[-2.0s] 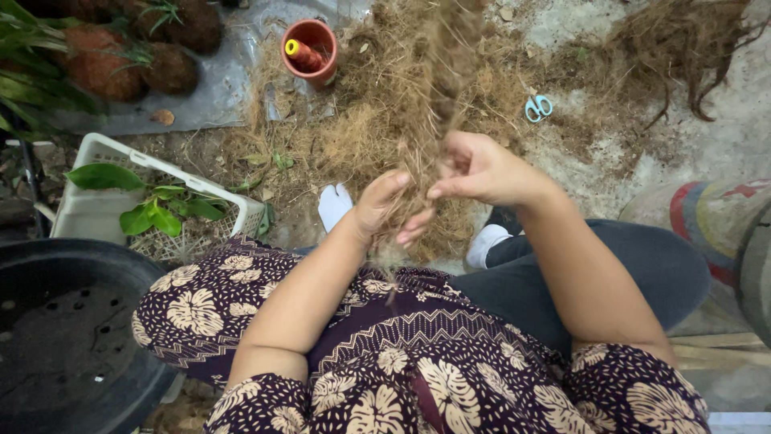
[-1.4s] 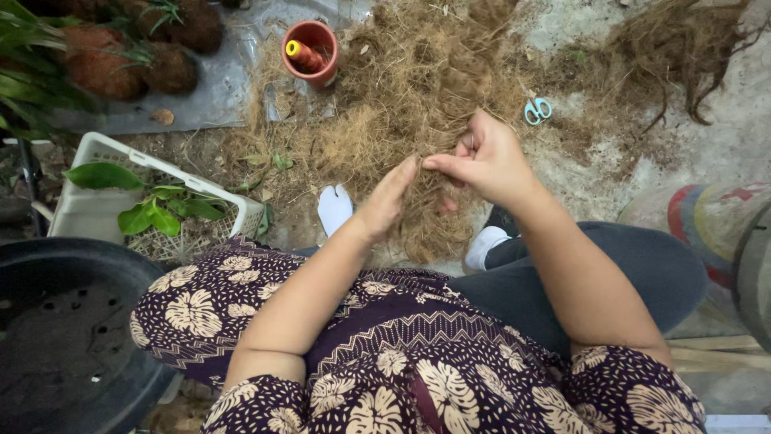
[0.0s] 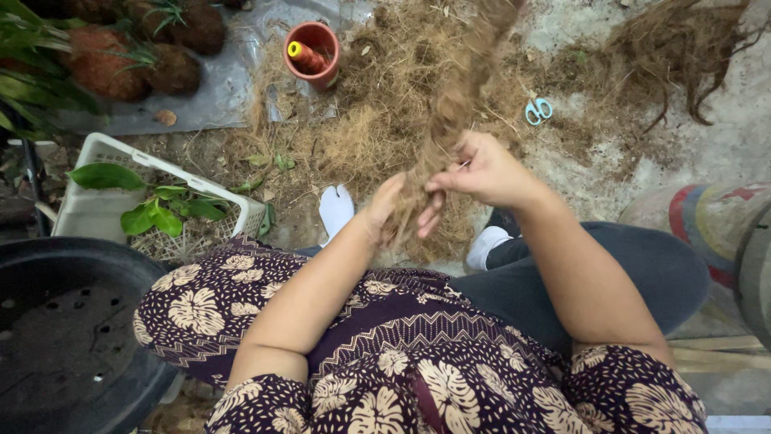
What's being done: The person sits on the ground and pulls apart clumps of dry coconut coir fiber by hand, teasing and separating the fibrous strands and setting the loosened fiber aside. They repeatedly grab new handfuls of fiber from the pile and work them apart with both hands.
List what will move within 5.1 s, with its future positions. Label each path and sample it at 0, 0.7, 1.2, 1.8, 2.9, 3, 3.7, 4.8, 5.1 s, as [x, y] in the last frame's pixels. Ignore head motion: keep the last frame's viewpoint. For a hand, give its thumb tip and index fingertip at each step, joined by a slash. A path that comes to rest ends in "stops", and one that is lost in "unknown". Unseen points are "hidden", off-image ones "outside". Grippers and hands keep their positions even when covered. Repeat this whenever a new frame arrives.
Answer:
coir-wrapped pole: [455, 102] [442, 91] [422, 96] [440, 99] [402, 92] [403, 92] [412, 90] [417, 90] [427, 91]
thin pale string: hidden [426, 156] hidden hidden [412, 165] [412, 164] [415, 167] [436, 169] [432, 166]
left hand: [420, 166]/[439, 193] [417, 166]/[420, 157] [403, 157]/[418, 166] [403, 164]/[430, 173] [379, 146]/[418, 159] [380, 144]/[418, 160] [417, 171]/[421, 164] [422, 181]/[429, 178] [417, 213]/[416, 212]
right hand: [437, 183]/[425, 166] [439, 162]/[462, 152] [428, 163]/[427, 142] [421, 172]/[449, 152] [433, 180]/[444, 177] [437, 177]/[447, 175] [444, 184]/[445, 190] [451, 171]/[458, 179] [436, 184]/[436, 165]

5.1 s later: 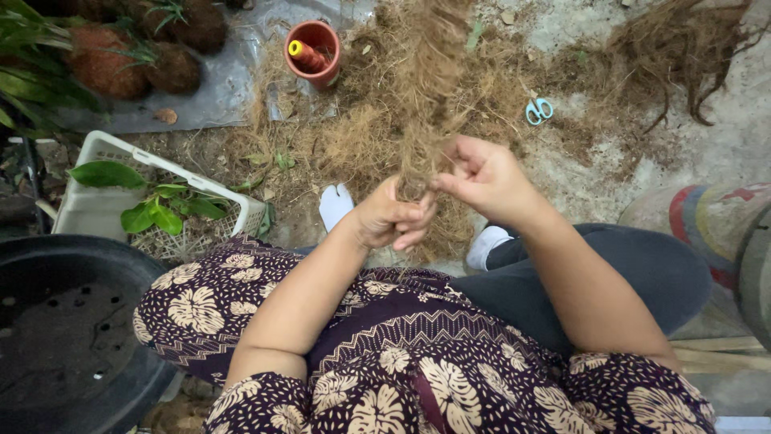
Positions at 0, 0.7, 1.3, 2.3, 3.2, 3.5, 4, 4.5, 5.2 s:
coir-wrapped pole: [428, 90] [432, 91] [428, 93] [430, 85] [385, 71] [391, 61] [381, 71] [376, 79] [360, 55]
thin pale string: [432, 165] [422, 159] [426, 165] [419, 159] hidden hidden [393, 174] [395, 168] hidden
left hand: [417, 212]/[416, 211] [415, 165]/[439, 175] [408, 163]/[426, 175] [405, 165]/[433, 169] [381, 165]/[400, 175] [384, 161]/[399, 172] [376, 166]/[391, 172] [366, 164]/[396, 164] [374, 143]/[385, 144]
right hand: [436, 184]/[436, 165] [431, 164]/[455, 139] [448, 178]/[459, 183] [434, 165]/[454, 137] [401, 175]/[399, 172] [399, 172]/[402, 169] [408, 186]/[414, 183] [419, 167]/[425, 167] [399, 143]/[405, 151]

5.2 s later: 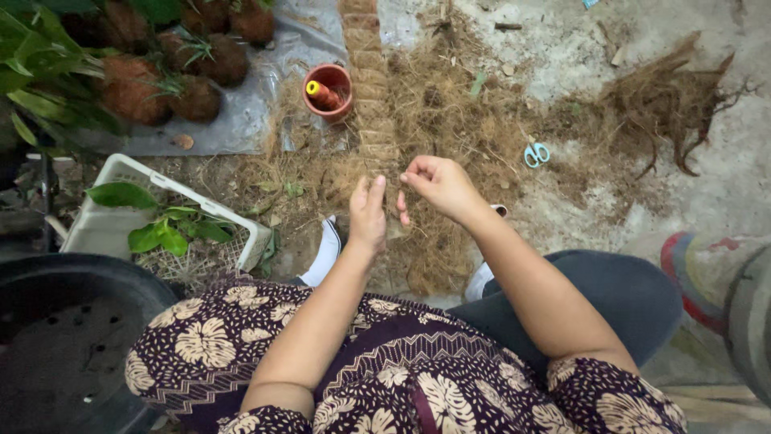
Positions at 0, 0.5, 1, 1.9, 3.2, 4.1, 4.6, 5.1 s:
coir-wrapped pole: [372, 96] [404, 94] [424, 101] [423, 95] [426, 116] [437, 126] [440, 126] [447, 125]
thin pale string: hidden hidden hidden hidden [435, 190] [456, 189] [472, 187] [466, 191]
left hand: [381, 176]/[391, 178] [400, 185]/[402, 180] [423, 196]/[423, 188] [428, 189]/[424, 179] [427, 192]/[424, 184] [436, 197]/[434, 192] [439, 195]/[436, 188] [444, 194]/[442, 190]
right hand: [404, 178]/[409, 185] [412, 183]/[412, 187] [433, 192]/[432, 196] [437, 186]/[439, 192] [446, 191]/[442, 193] [447, 199]/[456, 206] [506, 185]/[506, 196] [521, 164]/[515, 177]

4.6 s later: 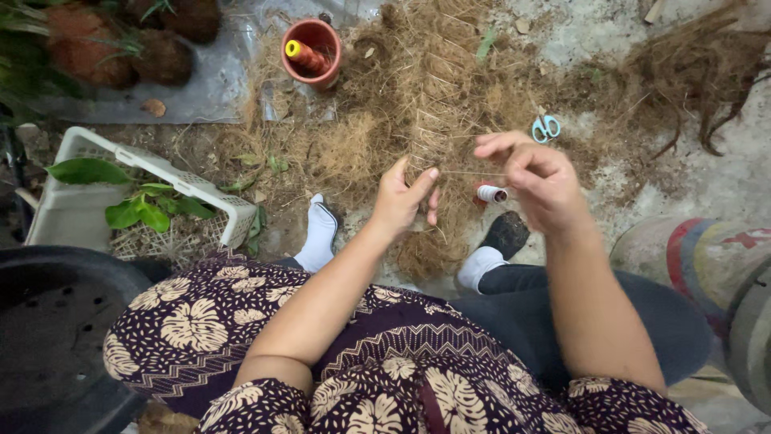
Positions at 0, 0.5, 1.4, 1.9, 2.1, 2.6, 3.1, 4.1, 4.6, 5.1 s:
coir-wrapped pole: [440, 94] [448, 94] [461, 101] [464, 107] [492, 99] [506, 99] [509, 85] [528, 95] [513, 99] [505, 93]
thin pale string: [470, 174] [464, 176] hidden hidden hidden hidden hidden [504, 137] [490, 142] hidden
loose clump of light coir fiber: [349, 145] [349, 145] [349, 145] [349, 145] [349, 145] [352, 144] [378, 124] [377, 114] [362, 139] [370, 131]
left hand: [436, 174]/[433, 164] [441, 172]/[439, 167] [435, 170]/[448, 182] [423, 162]/[452, 167] [396, 153]/[386, 150] [363, 174]/[347, 158] [370, 122]/[370, 111] [361, 105]/[365, 92] [374, 151]/[336, 131] [377, 140]/[366, 126]
right hand: [508, 174]/[508, 184] [527, 149]/[519, 162] [446, 180]/[452, 184] [462, 171]/[460, 169] [483, 164]/[498, 172] [492, 162]/[519, 171] [493, 146]/[493, 134] [514, 144]/[540, 154] [504, 153]/[512, 148] [490, 150]/[510, 155]

